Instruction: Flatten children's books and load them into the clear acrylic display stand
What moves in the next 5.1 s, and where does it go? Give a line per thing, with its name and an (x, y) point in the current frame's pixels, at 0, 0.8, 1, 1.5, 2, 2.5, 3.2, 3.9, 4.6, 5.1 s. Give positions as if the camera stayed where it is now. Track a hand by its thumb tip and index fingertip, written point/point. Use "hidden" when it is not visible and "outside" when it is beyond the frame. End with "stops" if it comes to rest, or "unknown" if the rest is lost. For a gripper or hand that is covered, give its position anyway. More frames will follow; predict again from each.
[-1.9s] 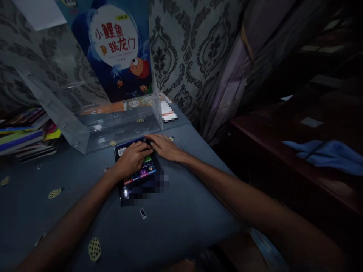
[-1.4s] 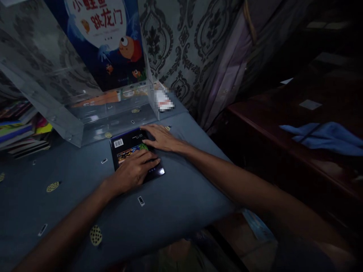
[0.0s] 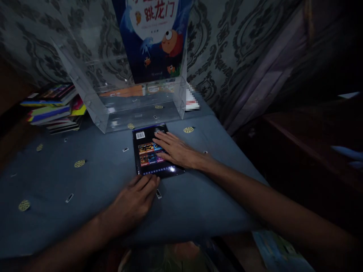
dark blue glossy children's book: (158, 152) (155, 155) (155, 152) (159, 153) (161, 155) (167, 198) (169, 230) (162, 158) stops
left hand: (149, 193)/(161, 183) (131, 194)/(149, 185) (130, 195)/(149, 184) (128, 194)/(148, 185) (137, 186)/(149, 181) (149, 210)/(154, 180) (135, 241)/(148, 209) (144, 159)/(139, 152) (134, 147)/(135, 128) (133, 144)/(137, 128)
right hand: (156, 155)/(151, 140) (137, 175)/(126, 169) (136, 161)/(126, 154) (152, 137)/(147, 129) (163, 152)/(162, 137) (180, 212)/(167, 174) (203, 239)/(179, 215) (175, 151)/(177, 147) (140, 159)/(133, 153) (163, 141)/(157, 132)

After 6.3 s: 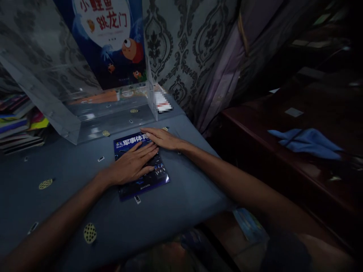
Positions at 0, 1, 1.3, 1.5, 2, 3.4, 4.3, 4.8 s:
dark blue glossy children's book: (140, 162) (140, 160) (139, 154) (138, 151) (138, 152) (135, 151) (139, 152) (140, 153)
left hand: (155, 169)/(161, 150) (159, 187)/(173, 168) (158, 178)/(170, 162) (156, 173)/(168, 158) (144, 158)/(152, 149) (111, 131)/(120, 126) (115, 134)/(121, 127) (121, 142)/(127, 135)
right hand: (145, 134)/(138, 129) (145, 137)/(138, 134) (147, 137)/(138, 134) (146, 136)/(137, 134) (146, 137)/(138, 134) (113, 172)/(104, 165) (137, 139)/(133, 130) (142, 136)/(139, 128)

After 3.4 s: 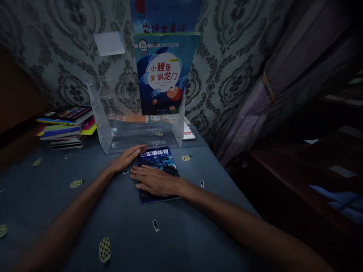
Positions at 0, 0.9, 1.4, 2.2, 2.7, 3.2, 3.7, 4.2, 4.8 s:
left hand: (142, 149)/(148, 145) (145, 152)/(149, 147) (146, 160)/(151, 154) (158, 155)/(169, 152) (159, 156)/(170, 151) (159, 156)/(170, 151) (161, 161)/(174, 158) (167, 171)/(181, 171) (171, 194)/(192, 195)
right hand: (135, 188)/(127, 178) (160, 160)/(157, 151) (166, 159)/(163, 151) (173, 155)/(169, 142) (173, 155)/(167, 143) (172, 156)/(166, 145) (172, 152)/(166, 146) stops

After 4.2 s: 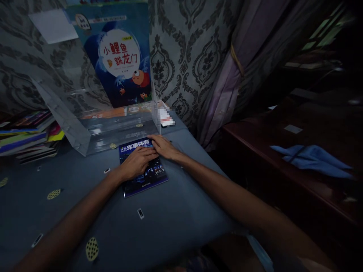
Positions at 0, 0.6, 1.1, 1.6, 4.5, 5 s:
dark blue glossy children's book: (142, 165) (141, 165) (143, 166) (144, 163) (127, 140) (140, 182)
left hand: (148, 161)/(162, 157) (154, 181)/(173, 177) (131, 157)/(143, 151) (121, 151)/(130, 147) (83, 125)/(115, 131) (105, 196)/(128, 181)
right hand: (153, 142)/(146, 137) (152, 142)/(146, 137) (151, 145)/(145, 139) (132, 161)/(127, 155) (144, 138)/(138, 128) (155, 182)/(145, 178)

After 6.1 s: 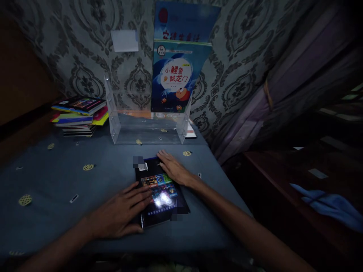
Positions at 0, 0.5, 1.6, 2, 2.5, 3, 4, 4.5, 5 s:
dark blue glossy children's book: (159, 189) (158, 190) (157, 188) (158, 189) (158, 190) (160, 190) (161, 178) (161, 165) (161, 164)
left hand: (143, 232)/(157, 198) (141, 228)/(155, 199) (152, 214)/(164, 190) (169, 180)/(174, 167) (169, 175)/(172, 163) (175, 213)/(182, 185) (169, 204)/(189, 200) (168, 188)/(188, 185) (169, 180)/(177, 171)
right hand: (159, 165)/(154, 155) (171, 202)/(163, 181) (179, 218)/(167, 199) (179, 217)/(167, 199) (181, 218)/(170, 195) (189, 213)/(179, 186) (189, 198)/(178, 183) (183, 182)/(174, 170) (165, 157)/(160, 152)

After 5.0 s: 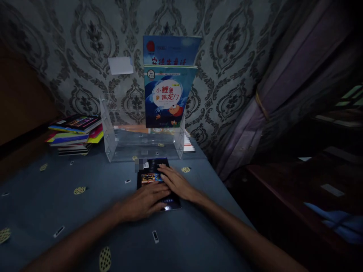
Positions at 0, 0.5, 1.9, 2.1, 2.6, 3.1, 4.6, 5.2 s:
left hand: (166, 204)/(174, 192) (143, 172)/(144, 162) (145, 173)/(147, 165) (148, 170)/(151, 163) (160, 166)/(166, 163) (160, 166)/(169, 162) (167, 176)/(173, 170) (169, 186)/(173, 177)
right hand: (162, 176)/(156, 170) (161, 169)/(156, 162) (166, 167)/(161, 165) (166, 168)/(160, 164) (166, 168)/(161, 165) (169, 172)/(163, 168) (173, 185)/(167, 178) (174, 186)/(171, 189)

